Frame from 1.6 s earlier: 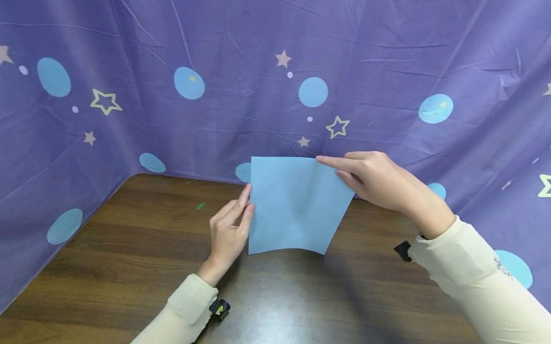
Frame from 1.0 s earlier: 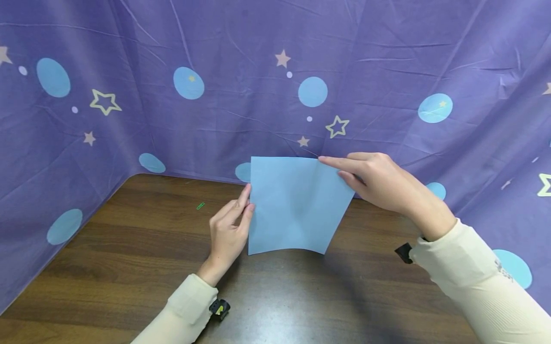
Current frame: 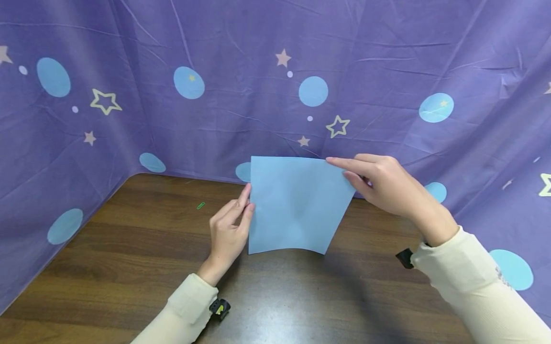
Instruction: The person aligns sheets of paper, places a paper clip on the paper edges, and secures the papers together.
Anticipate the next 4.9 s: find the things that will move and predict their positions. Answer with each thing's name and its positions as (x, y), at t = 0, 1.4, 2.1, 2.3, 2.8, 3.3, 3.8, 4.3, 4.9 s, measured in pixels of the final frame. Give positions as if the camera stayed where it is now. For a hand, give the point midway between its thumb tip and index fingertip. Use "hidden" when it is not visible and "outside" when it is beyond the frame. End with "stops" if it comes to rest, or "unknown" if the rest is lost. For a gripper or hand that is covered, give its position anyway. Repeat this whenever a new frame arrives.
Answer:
right hand: (332, 168) (341, 170) (345, 169) (347, 168) (351, 167) (351, 173) (355, 173) (356, 175) (355, 178)

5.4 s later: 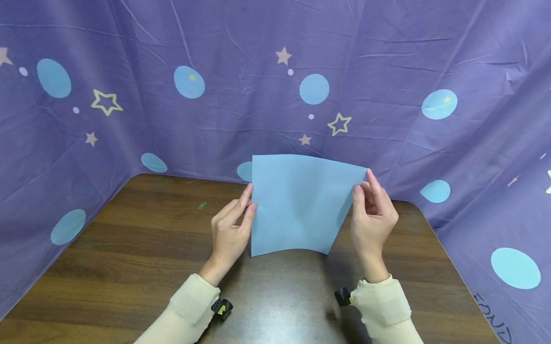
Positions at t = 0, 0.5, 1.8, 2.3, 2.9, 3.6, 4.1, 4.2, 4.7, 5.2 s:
right hand: (356, 179) (353, 185) (348, 197) (345, 199) (343, 205) (341, 211) stops

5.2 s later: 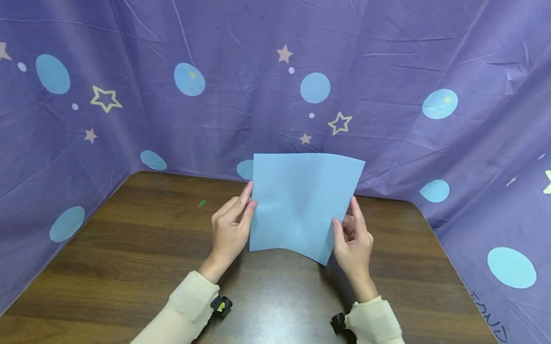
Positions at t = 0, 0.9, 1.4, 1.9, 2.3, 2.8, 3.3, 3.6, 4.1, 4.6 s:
stack of light blue paper: (299, 204) (297, 209) (294, 213) (291, 216) (289, 219) (288, 222) stops
right hand: (338, 211) (335, 210) (331, 209) (327, 210) (323, 210) (321, 212) stops

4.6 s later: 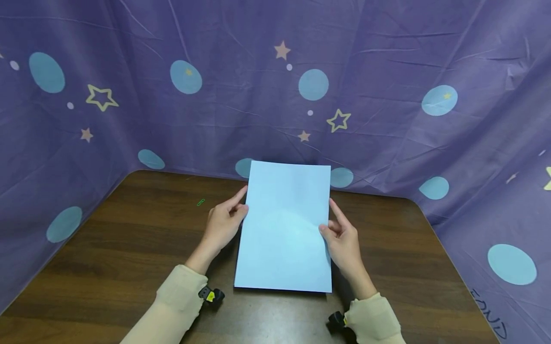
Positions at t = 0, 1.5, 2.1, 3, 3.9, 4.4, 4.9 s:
left hand: (240, 195) (226, 190) (207, 193) (204, 204) (201, 201) (195, 202) (192, 202)

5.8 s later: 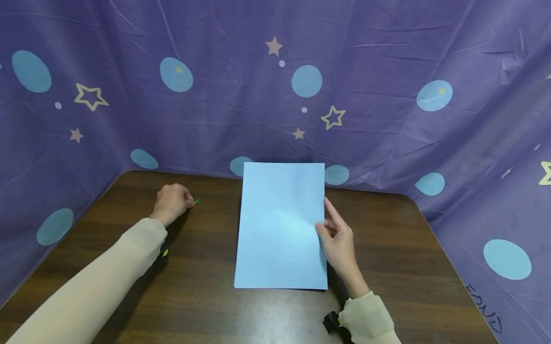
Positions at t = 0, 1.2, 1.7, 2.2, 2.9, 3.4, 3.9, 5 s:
green paper clip: (196, 202) (194, 198) (195, 200) (198, 199) (212, 182) (220, 177) (227, 178) (236, 176)
left hand: (184, 204) (181, 200) (182, 200) (188, 197) (201, 182) (210, 177) (216, 176) (225, 175)

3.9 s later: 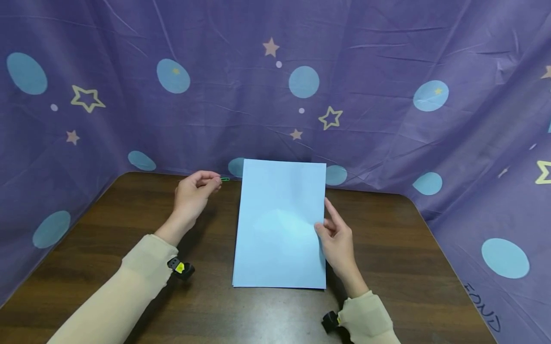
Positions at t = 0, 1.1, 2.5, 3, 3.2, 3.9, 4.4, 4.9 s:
green paper clip: (225, 179) (233, 177) (236, 178) (236, 177) (237, 176) (239, 180) stops
left hand: (214, 177) (222, 176) (224, 177) (225, 176) stops

